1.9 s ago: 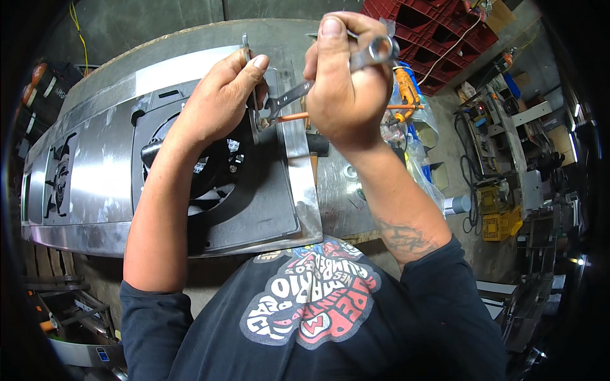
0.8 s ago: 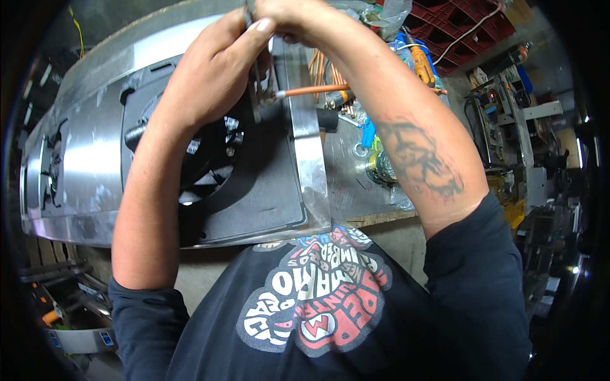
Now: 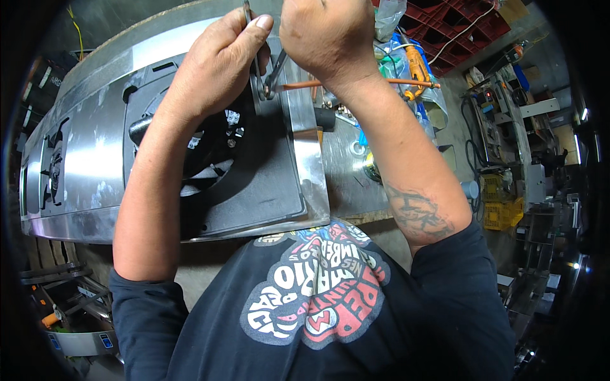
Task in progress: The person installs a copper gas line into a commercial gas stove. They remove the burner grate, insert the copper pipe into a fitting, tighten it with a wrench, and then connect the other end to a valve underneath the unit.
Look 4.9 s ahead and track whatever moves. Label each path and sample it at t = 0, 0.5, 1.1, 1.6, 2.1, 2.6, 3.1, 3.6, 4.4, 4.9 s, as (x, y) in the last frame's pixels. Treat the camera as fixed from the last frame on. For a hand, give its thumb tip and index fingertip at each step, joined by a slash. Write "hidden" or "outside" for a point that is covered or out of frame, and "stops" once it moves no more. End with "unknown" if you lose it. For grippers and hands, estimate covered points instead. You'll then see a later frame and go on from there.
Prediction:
black square gas burner with grate: (212, 152) (212, 152) (212, 152) (212, 152) (212, 152) (212, 152) (212, 152) (189, 163) (216, 184) (218, 233)
copper gas pipe with brass nut: (367, 81) (367, 81) (367, 81) (367, 81) (367, 81) (367, 81) (367, 81) (369, 85) (122, 293) (124, 291)
silver combination wrench: (280, 59) (267, 43) (275, 43) (271, 45) (269, 47) (402, 131) hidden hidden (351, 168) (351, 168)
flat steel wrench: (254, 57) (252, 54) (251, 53) (251, 58) (254, 55) outside hidden hidden (347, 171) (347, 171)
left hand: (267, 24)/(265, 44) (268, 19)/(270, 41) (261, 18)/(264, 36) (267, 22)/(264, 37) (268, 22)/(258, 40) outside/(315, 19) (386, 202)/(401, 180) (254, 339)/(247, 338) (119, 349)/(121, 340) (111, 312)/(96, 305)
right hand: outside (253, 5)/(257, 16) outside outside (258, 4)/outside (405, 99)/(400, 100) (443, 93)/(438, 82) (212, 110)/(206, 105) (198, 128)/(186, 119) (152, 231)/(136, 200)

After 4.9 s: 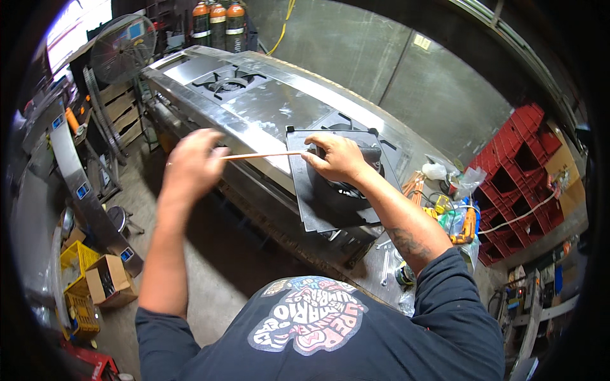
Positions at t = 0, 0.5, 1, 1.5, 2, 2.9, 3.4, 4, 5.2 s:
black square gas burner with grate: (341, 181) (352, 180) (359, 177) (351, 185) (351, 180) (346, 183) (347, 182) (345, 178) (276, 170)
copper gas pipe with brass nut: (250, 155) (185, 196) (216, 226) (260, 247) (254, 239) (266, 246) (288, 236) (299, 234) (297, 215)
left hand: (222, 150)/(215, 137) (278, 174)/(273, 160) (286, 156)/(292, 178) (286, 156)/(293, 174) (282, 156)/(294, 173) (276, 158)/(289, 174) (277, 155)/(289, 169) (281, 158)/(294, 167) (203, 237)/(213, 231)
right hand: (305, 156)/(309, 142) (295, 154)/(302, 141) (301, 162)/(303, 157) (302, 159)/(304, 154) (295, 162)/(290, 159) (284, 158)/(278, 159) (283, 159)/(275, 161) (279, 157)/(275, 159) (283, 158)/(261, 129)

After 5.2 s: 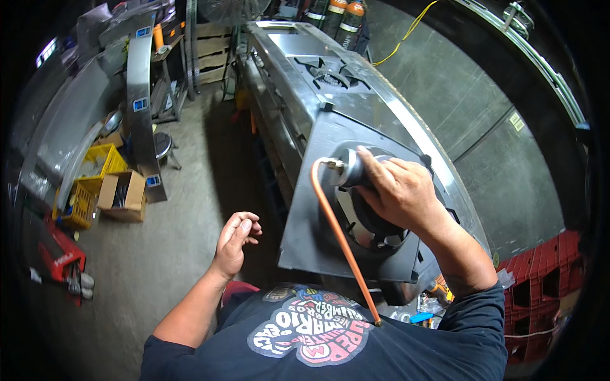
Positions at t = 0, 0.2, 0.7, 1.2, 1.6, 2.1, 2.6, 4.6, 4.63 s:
black square gas burner with grate: (362, 205) (274, 140) (217, 46) outside (299, 19) (303, 27) (297, 32) (289, 34) (289, 34)
copper gas pipe with brass nut: (341, 240) (252, 174) (244, 32) (268, 8) (276, 38) (275, 40) hidden hidden hidden
left hand: (244, 220)/(256, 216) (223, 170)/(239, 166) (222, 74)/(239, 76) outside (291, 6)/(289, 12) (299, 18)/(300, 23) (295, 23)/(293, 29) (287, 27)/(291, 27) (287, 27)/(291, 27)
right hand: (367, 188)/(363, 150) (284, 133)/(270, 87) (223, 13)/(234, 2) outside (305, 29)/(314, 35) (298, 31)/(307, 36) (294, 29)/(298, 38) (277, 12)/(274, 15) (275, 7)/(272, 11)

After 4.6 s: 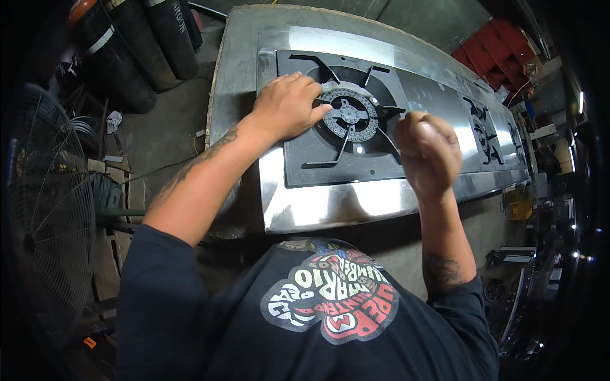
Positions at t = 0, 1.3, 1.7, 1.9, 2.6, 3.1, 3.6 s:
black square gas burner with grate: (349, 114) (349, 112) (349, 113) (349, 111) (362, 120) stops
left hand: (322, 104)/(314, 92) (339, 115)/(345, 91) (337, 126)/(338, 114) (341, 127)/(341, 113) (315, 133)/(322, 114) (316, 113)/(317, 88) (316, 88)/(318, 69)
right hand: (419, 132)/(426, 152) (362, 141)/(378, 161) outside outside (503, 244)/(487, 257) (318, 343)/(310, 348) (273, 331)/(268, 332)

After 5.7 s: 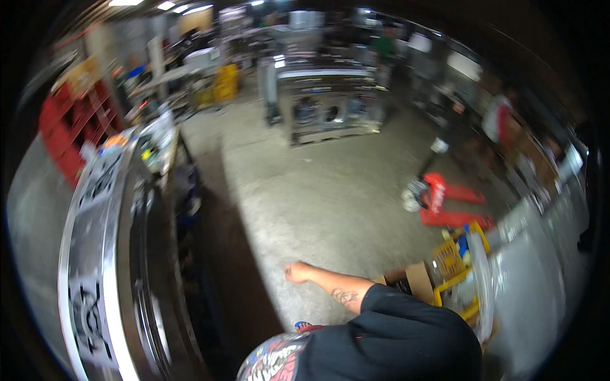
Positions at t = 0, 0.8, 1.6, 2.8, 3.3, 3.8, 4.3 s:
black smartphone: hidden (145, 132) (142, 138) (116, 113) (119, 124) (145, 138) (145, 138)
left hand: outside (120, 264)/(97, 257) (85, 145)/(73, 160) (111, 202)/(103, 216) (109, 194)/(101, 212) (110, 175)/(104, 181) (194, 205)/(189, 218)
right hand: (286, 276)/(288, 270) (187, 185)/(188, 184) (153, 146)/(150, 136) (123, 120)/(117, 110) (128, 131)/(123, 128) (135, 140)/(125, 136) (151, 165)/(139, 174)

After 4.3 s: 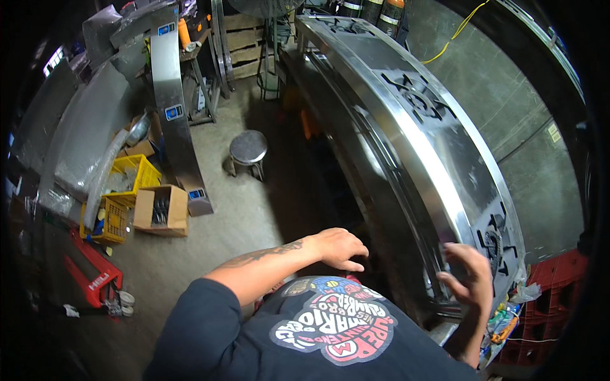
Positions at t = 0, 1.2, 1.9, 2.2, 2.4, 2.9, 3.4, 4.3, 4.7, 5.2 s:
silver combination wrench: (449, 337) (449, 337) (449, 337) (449, 337) (449, 337) (458, 317) (419, 257) (310, 129) (314, 100) (320, 98)
left hand: (360, 271)/(363, 256) (216, 129)/(216, 130) (264, 188)/(269, 188) (303, 226)/(306, 222) (316, 243)/(319, 239) (324, 269)/(321, 261) (239, 294)/(234, 290) (228, 146)/(228, 148) (246, 110)/(245, 115) (266, 155)/(265, 158)
right hand: (441, 276)/(450, 249) (258, 141)/(267, 143) (356, 313)/(359, 322) (351, 288)/(349, 290) (351, 299)/(351, 302) (447, 318)/(449, 316) (461, 324)/(456, 327) (309, 139)/(312, 135) (315, 111)/(318, 107) (345, 136)/(356, 136)

